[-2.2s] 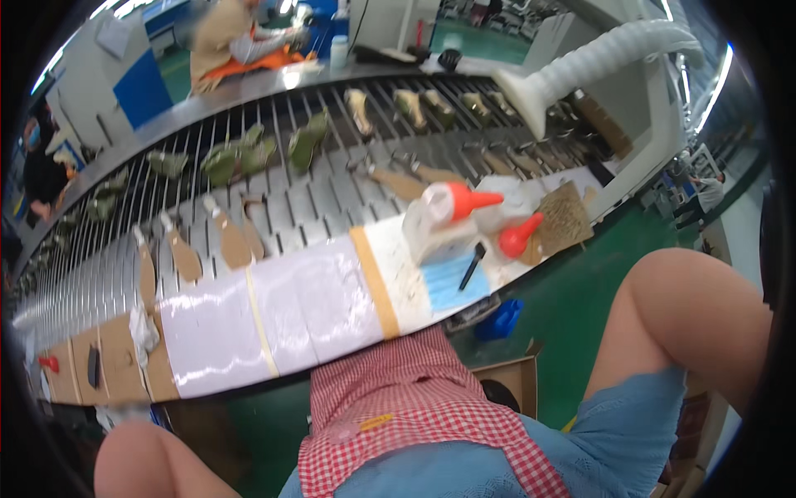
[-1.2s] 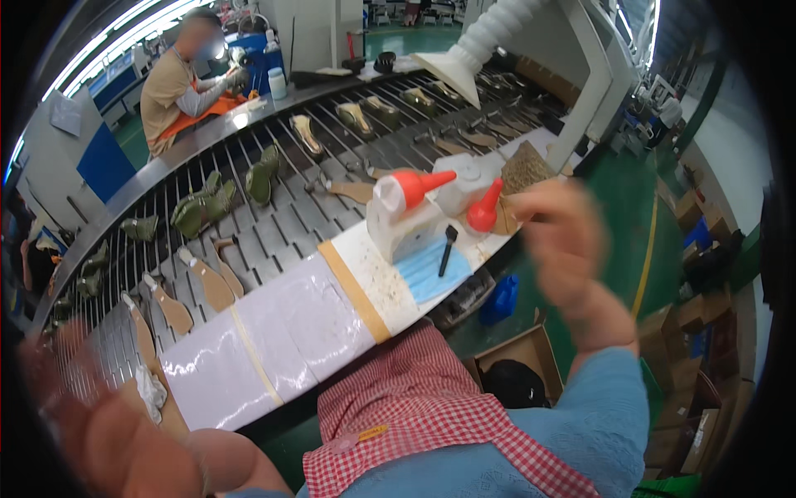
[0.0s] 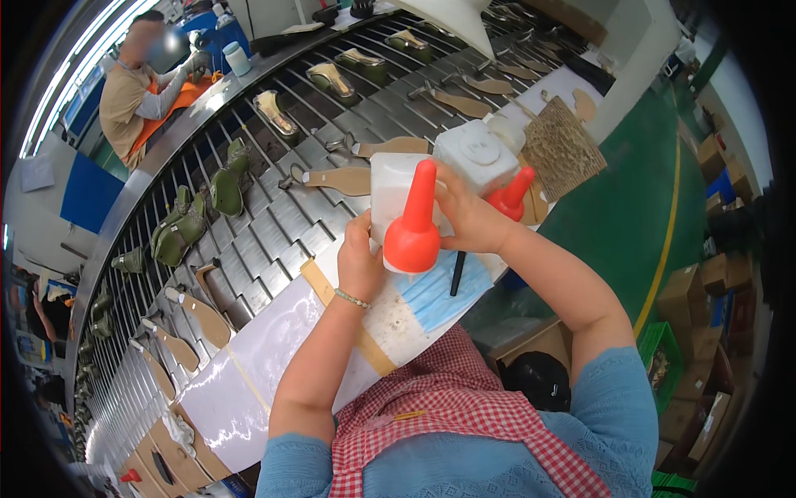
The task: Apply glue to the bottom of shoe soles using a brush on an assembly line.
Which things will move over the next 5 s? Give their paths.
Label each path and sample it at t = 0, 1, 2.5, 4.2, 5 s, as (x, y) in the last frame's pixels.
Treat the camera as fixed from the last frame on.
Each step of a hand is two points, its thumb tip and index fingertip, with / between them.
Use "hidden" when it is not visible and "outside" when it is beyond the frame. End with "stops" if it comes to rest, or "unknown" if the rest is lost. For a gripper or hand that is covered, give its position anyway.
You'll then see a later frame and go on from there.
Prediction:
white plastic glue dispenser: (397, 193) (419, 196) stops
red cone-shaped cap: (414, 229) (446, 253) stops
left hand: (385, 242)/(373, 211) (342, 435)/(340, 429) (362, 406)/(351, 397) (429, 380)/(426, 366) (295, 431)/(280, 378)
right hand: (435, 238)/(420, 172) (480, 344)/(480, 332) (443, 378)/(450, 361) (467, 345)/(462, 341) (328, 400)/(312, 383)

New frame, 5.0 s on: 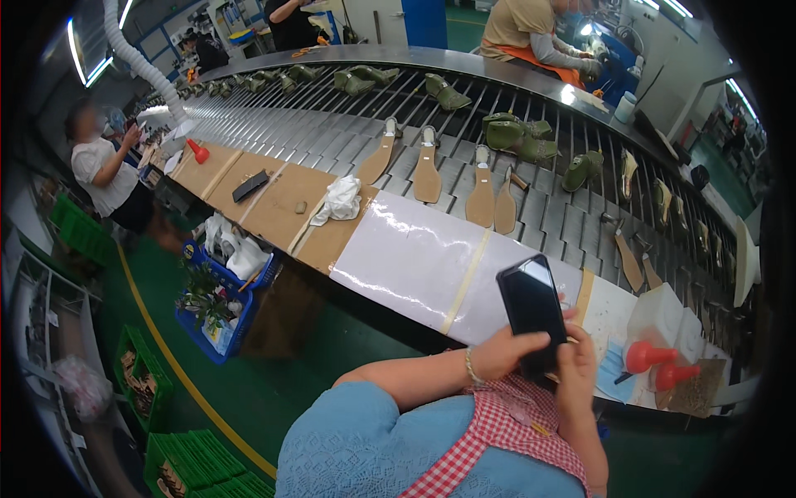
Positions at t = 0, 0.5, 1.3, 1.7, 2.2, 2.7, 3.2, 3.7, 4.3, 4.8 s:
red cone-shaped cap: (647, 356) (647, 356) (645, 354) (647, 352) (695, 327) (680, 310) (683, 308) stops
black smartphone: (532, 311) (371, 239) (366, 230) stops
black glue brush: (624, 376) (624, 376) (624, 376) (624, 376) (624, 376) (624, 376) (624, 376) (629, 371) (640, 390) (606, 375)
left hand: (544, 339)/(562, 303) (370, 238)/(366, 232) (647, 321)/(666, 310) (646, 335)/(667, 323) (660, 313)/(671, 311) (662, 315)/(676, 277) (642, 336)/(675, 278) (645, 332)/(678, 277) (632, 280)/(645, 246) (579, 181)/(580, 163)
right hand: (568, 348)/(568, 328) (538, 420)/(547, 415) (652, 356)/(665, 352) (658, 339)/(661, 345) (704, 319)/(707, 322) (674, 310)/(684, 304) (678, 318)/(689, 314) (616, 388)/(618, 378) (641, 398)/(648, 394) (595, 368)/(601, 366)

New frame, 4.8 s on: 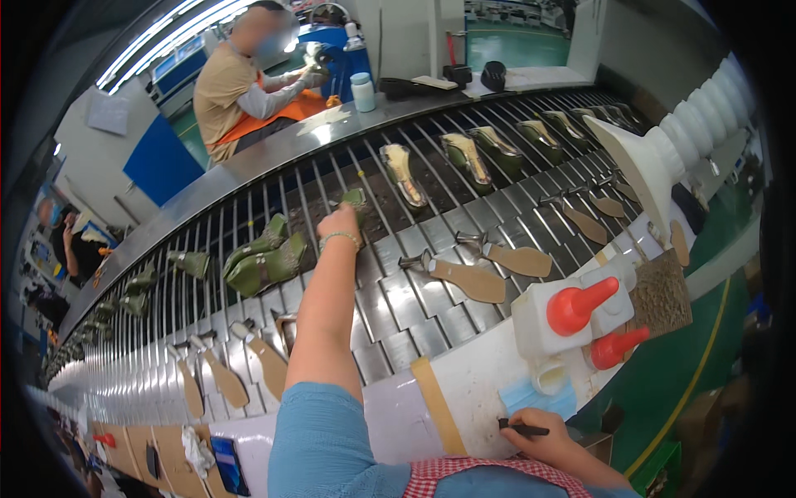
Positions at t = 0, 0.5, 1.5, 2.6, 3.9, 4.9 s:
black glue brush: (524, 428) (586, 405) (571, 363) (586, 369) (527, 487) (564, 469)
silver shoe on green last: (352, 212) (305, 256) (405, 432) (436, 463) (466, 465) (424, 440)
left hand: (356, 238)/(344, 216) (294, 260)/(298, 237) (441, 430)/(406, 399) (475, 463)/(431, 423) (483, 463)/(450, 442) (438, 468)/(428, 413)
right hand: (506, 434)/(513, 424) (577, 411)/(579, 398) (566, 366)/(571, 357) (583, 362)/(583, 360) (511, 496)/(515, 484) (577, 465)/(571, 448)

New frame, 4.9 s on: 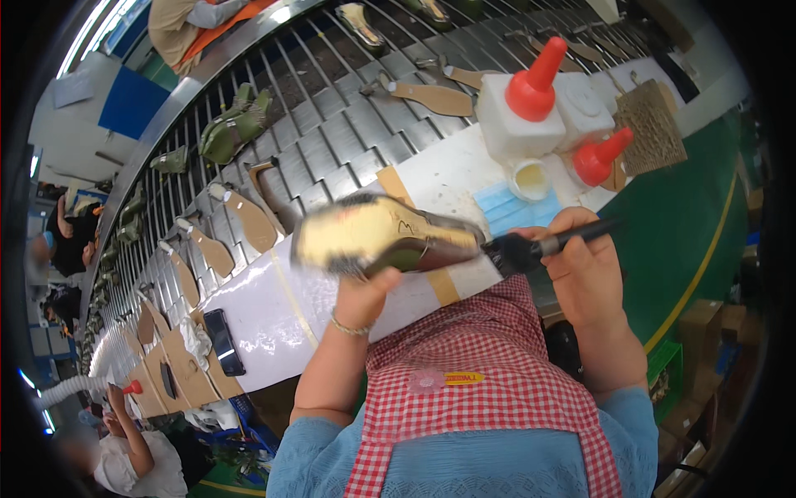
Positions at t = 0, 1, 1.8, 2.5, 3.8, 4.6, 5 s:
black glue brush: (547, 245) (536, 284) (569, 176) (577, 177) (523, 311) (523, 331) (549, 291)
silver shoe on green last: (386, 239) hidden (412, 277) (400, 269) (437, 269) (443, 276) (420, 257)
right hand: (567, 248)/(554, 227) (505, 300)/(512, 279) (557, 182)/(565, 169) (566, 182)/(568, 173) (503, 339)/(500, 322) (499, 347)/(507, 328) (533, 316)/(536, 290)

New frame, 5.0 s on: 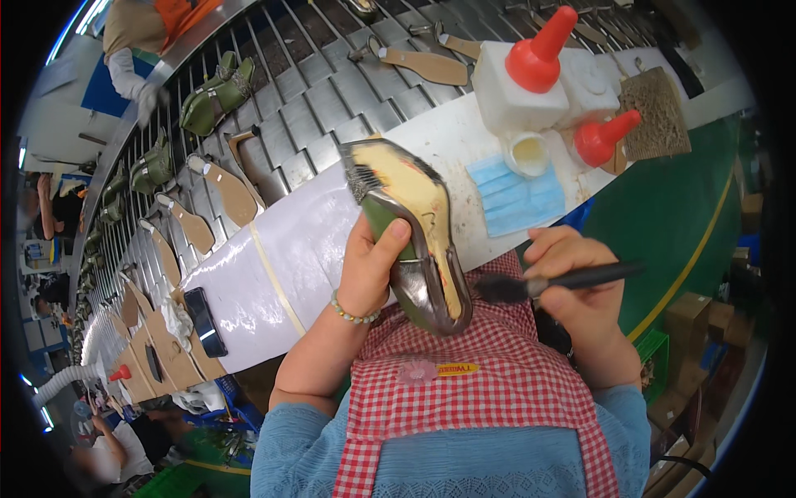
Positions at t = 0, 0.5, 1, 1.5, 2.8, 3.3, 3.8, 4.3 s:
black glue brush: (556, 281) (508, 237) (475, 249) (490, 238) (567, 220) (549, 192) (528, 187) (528, 187)
silver shoe on green last: (408, 234) (397, 274) (399, 269) (398, 268) (413, 253) (397, 258) (412, 258) (407, 250)
left hand: (403, 223)/(407, 199) (429, 290)/(377, 247) (422, 295)/(375, 246) (423, 301)/(378, 250) (355, 216)/(417, 210) (327, 224)/(391, 217) (356, 213)/(420, 216) (289, 231)/(356, 218)
right hand: (532, 306)/(537, 277) (497, 242)/(498, 226) (459, 259)/(459, 246) (467, 244)/(475, 231) (571, 225)/(564, 204) (555, 184)/(552, 180) (505, 256)/(492, 221) (447, 308)/(434, 248)

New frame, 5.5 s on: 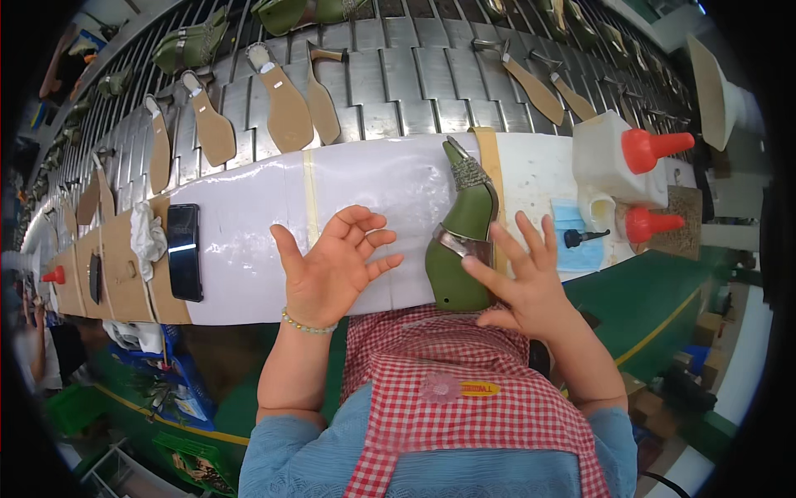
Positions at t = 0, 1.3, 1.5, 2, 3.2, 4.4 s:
left hand: (266, 227)/(368, 211) (370, 212)/(481, 208) (466, 230)/(523, 212) (520, 285)/(539, 253) (381, 202)/(409, 188) (407, 236)/(407, 178)
right hand: (476, 314)/(476, 254) (600, 337)/(622, 237) (470, 464)/(461, 433) (488, 427)/(452, 371) (479, 216)/(513, 160) (474, 277)/(479, 277)

